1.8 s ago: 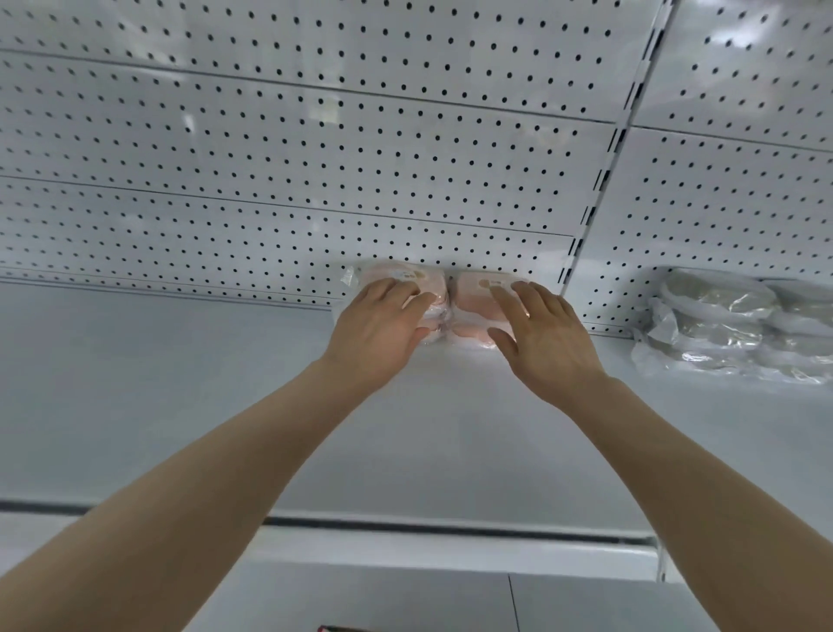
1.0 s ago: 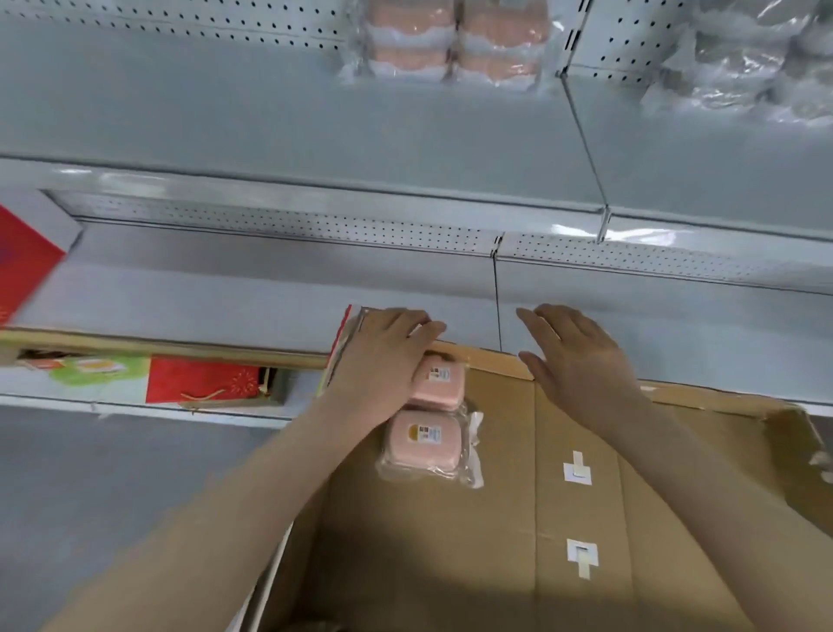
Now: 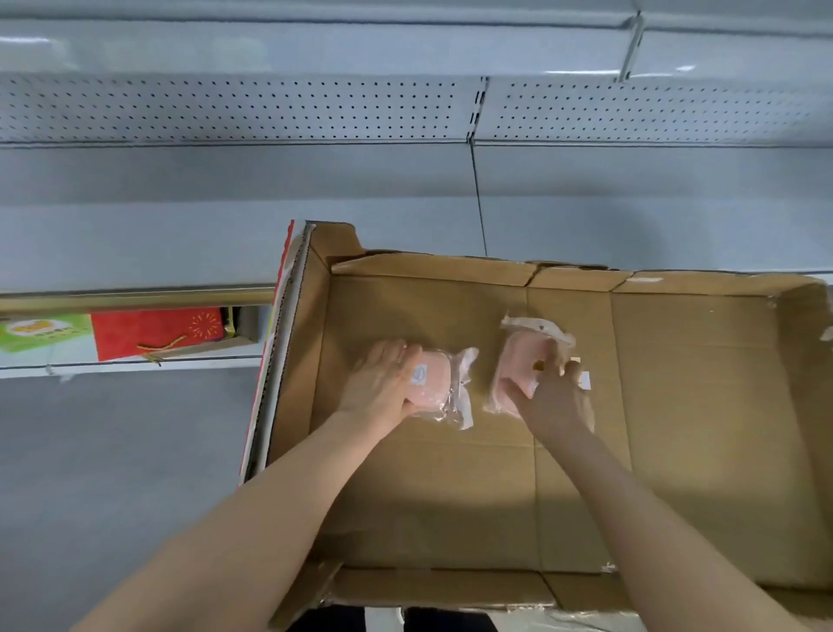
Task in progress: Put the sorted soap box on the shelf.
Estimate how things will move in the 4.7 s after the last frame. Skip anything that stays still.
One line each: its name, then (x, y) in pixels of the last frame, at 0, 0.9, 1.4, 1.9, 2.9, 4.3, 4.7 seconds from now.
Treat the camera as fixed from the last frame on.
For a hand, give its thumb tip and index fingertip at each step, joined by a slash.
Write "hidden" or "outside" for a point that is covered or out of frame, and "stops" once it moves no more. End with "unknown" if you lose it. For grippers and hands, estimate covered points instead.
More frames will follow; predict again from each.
pink soap box in clear wrap: (423, 383) (452, 453) (467, 431) outside outside outside outside
pink soap box in clear wrap: (526, 369) (532, 424) (592, 382) outside outside outside outside
left hand: (414, 404)/(414, 346) (415, 445)/(465, 411) (449, 449)/(441, 378) (354, 45)/outside outside outside outside
right hand: (509, 378)/(556, 345) (541, 445)/(540, 384) (588, 409)/(607, 327) (618, 79)/outside outside outside outside

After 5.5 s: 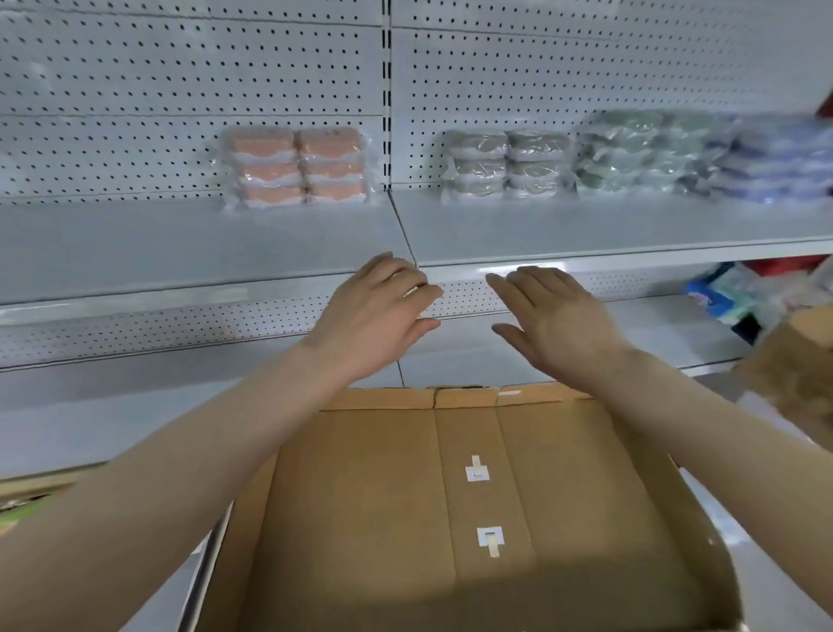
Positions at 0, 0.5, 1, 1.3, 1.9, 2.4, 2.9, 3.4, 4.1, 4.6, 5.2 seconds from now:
left hand: (431, 319)/(428, 293) (586, 395)/(580, 364) (772, 354)/(748, 331) (741, 303)/(717, 287) (606, 212)/(598, 182) (505, 182)/(499, 131) (479, 192)/(475, 138) (487, 171)/(496, 128) (628, 172)/(647, 117) (619, 174)/(638, 118) (659, 155)/(664, 109)
right hand: (500, 319)/(504, 276) (670, 389)/(670, 344) outside/(823, 318) (787, 303)/(777, 272) (650, 199)/(637, 177) (547, 167)/(540, 131) (531, 168)/(530, 131) (537, 173)/(531, 136) (678, 140)/(685, 113) (666, 153)/(677, 116) (686, 143)/(693, 106)

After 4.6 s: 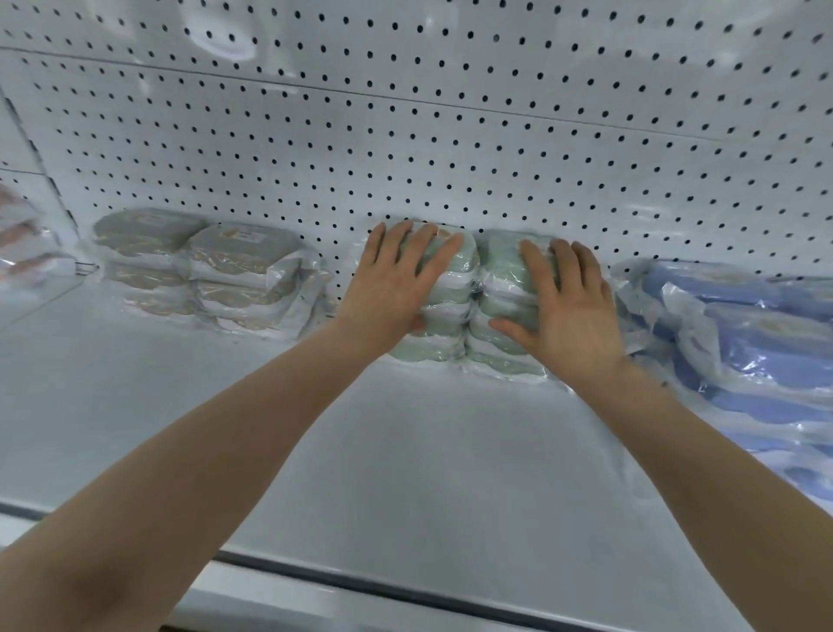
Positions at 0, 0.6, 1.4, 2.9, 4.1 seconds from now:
left hand: (412, 331)/(443, 241) (465, 321)/(474, 235) (735, 460)/(819, 356) (811, 404)/(777, 324) outside/(790, 331)
right hand: (496, 316)/(534, 249) (522, 309)/(553, 237) outside outside outside

